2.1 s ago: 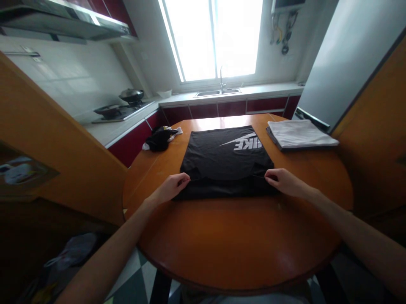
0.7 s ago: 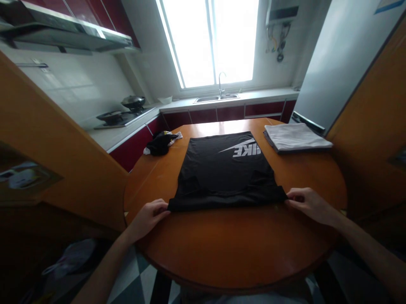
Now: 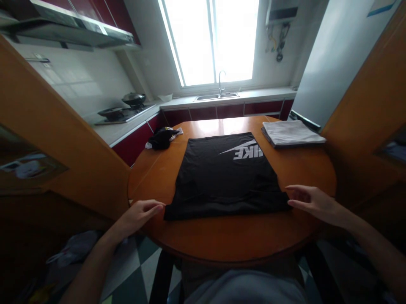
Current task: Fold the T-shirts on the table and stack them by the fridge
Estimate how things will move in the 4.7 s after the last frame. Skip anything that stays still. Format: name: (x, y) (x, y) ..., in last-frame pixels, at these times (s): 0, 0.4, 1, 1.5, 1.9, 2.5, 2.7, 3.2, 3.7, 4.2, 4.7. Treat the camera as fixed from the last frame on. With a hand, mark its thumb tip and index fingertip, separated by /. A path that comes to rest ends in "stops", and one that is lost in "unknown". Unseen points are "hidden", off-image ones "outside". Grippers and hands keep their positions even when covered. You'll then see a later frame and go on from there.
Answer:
black Nike T-shirt: (225, 175) (225, 174) (225, 171) (223, 163) (223, 161) stops
left hand: (166, 209)/(167, 211) (173, 209)/(173, 206) (171, 187)/(170, 184) (182, 165)/(181, 163) (184, 164)/(183, 163) (186, 160)/(184, 158) (195, 158)/(196, 153) (220, 172)/(221, 162) (225, 175)/(225, 164) (205, 166)/(204, 159) (187, 154)/(188, 152)
right hand: (287, 203)/(284, 193) (281, 196)/(282, 196) (280, 174)/(281, 173) (263, 153)/(263, 152) (260, 153)/(259, 153) (259, 151)/(260, 150) (255, 147)/(254, 147) (230, 170)/(229, 160) (230, 168)/(228, 160) (242, 162)/(243, 155) (252, 147)/(249, 147)

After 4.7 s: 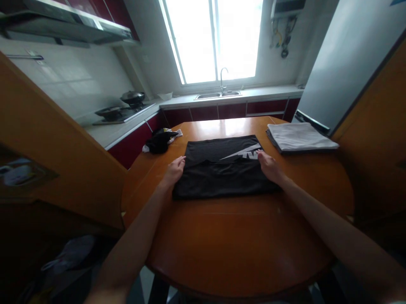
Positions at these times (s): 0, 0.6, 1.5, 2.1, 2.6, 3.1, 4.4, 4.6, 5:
left hand: (186, 161)/(188, 157) (195, 169)/(196, 162) (219, 179)/(217, 166) (224, 180)/(221, 168) (214, 176)/(210, 166) (225, 182)/(222, 169) (212, 175)/(206, 166) (207, 171)/(202, 163) (183, 192)/(187, 185)
right hand: (258, 154)/(254, 153) (261, 153)/(258, 152) (235, 177)/(236, 164) (239, 171)/(243, 161) (247, 167)/(251, 158) (236, 174)/(236, 164) (248, 170)/(251, 163) (251, 164)/(252, 158) (276, 182)/(270, 177)

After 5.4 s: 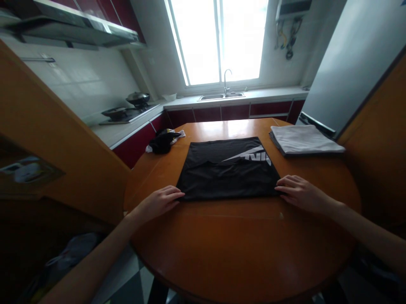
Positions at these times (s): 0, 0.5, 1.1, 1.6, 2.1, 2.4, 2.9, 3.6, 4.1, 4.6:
black Nike T-shirt: (228, 169) (227, 168) (226, 189) (227, 195) (226, 188) (227, 189) (226, 182) (221, 152) (224, 186) (223, 179)
left hand: (177, 200)/(186, 197) (177, 196)/(184, 194) (152, 224)/(161, 221) (161, 183)/(164, 177) (184, 172)/(183, 171) (186, 172)/(182, 173) (181, 167)/(178, 166) (157, 153)/(151, 145) (181, 168)/(178, 166) (190, 165)/(187, 160)
right hand: (282, 194)/(274, 191) (283, 190)/(275, 190) (311, 213)/(307, 214) (290, 166)/(285, 164) (265, 162)/(262, 162) (262, 163)/(264, 164) (265, 157)/(267, 156) (287, 138)/(292, 133) (261, 160)/(264, 159) (255, 154)/(256, 155)

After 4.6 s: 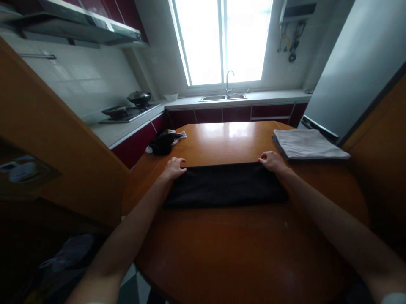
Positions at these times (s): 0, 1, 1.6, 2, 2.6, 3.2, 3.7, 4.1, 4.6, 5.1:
right hand: (258, 159)/(259, 160) (254, 165)/(259, 158) (233, 172)/(235, 162) (234, 172)/(235, 163) (233, 172)/(235, 163) (234, 170)/(235, 158) (236, 184)/(237, 171) (243, 180)/(246, 170) (246, 180)/(250, 170) (246, 179)/(251, 169)

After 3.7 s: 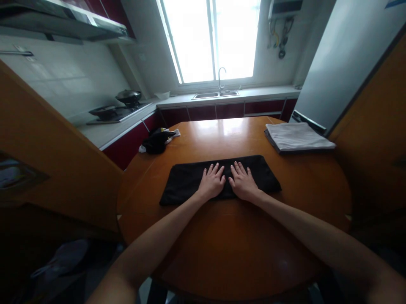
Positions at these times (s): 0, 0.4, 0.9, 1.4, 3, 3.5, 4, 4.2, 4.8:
black Nike T-shirt: (221, 180) (221, 180) (221, 180) (221, 180) (221, 180) (219, 181) (210, 182) (208, 182) (205, 182)
left hand: (225, 177)/(225, 167) (224, 177)/(222, 167) (220, 176)/(218, 167) (220, 174)/(218, 166) (230, 184)/(231, 174) (229, 177)/(231, 171) (231, 174)/(232, 161) (227, 170)/(232, 166) (232, 174)/(234, 172)
right hand: (231, 177)/(232, 166) (238, 173)/(240, 163) (240, 173)/(244, 164) (241, 172)/(245, 163) (262, 169)/(265, 170) (255, 164)/(254, 162) (239, 174)/(236, 167) (231, 182)/(228, 180) (230, 189)/(229, 194)

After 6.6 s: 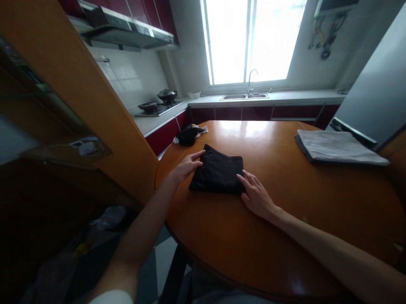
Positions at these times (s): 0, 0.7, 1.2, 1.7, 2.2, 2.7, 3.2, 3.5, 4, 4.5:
left hand: (204, 165)/(206, 151) (203, 173)/(202, 158) (203, 169)/(201, 159) (202, 168)/(200, 160) (202, 167)/(200, 162) (202, 167)/(200, 163) (200, 165)/(198, 159) (209, 160)/(210, 153) (211, 165)/(210, 158) (211, 165)/(210, 158)
right hand: (246, 193)/(237, 175) (244, 194)/(235, 178) (244, 194)/(234, 180) (243, 192)/(234, 177) (244, 193)/(234, 179) (244, 192)/(231, 182) (240, 193)/(232, 181) (243, 170)/(238, 161) (229, 164)/(232, 156) (223, 183)/(219, 174)

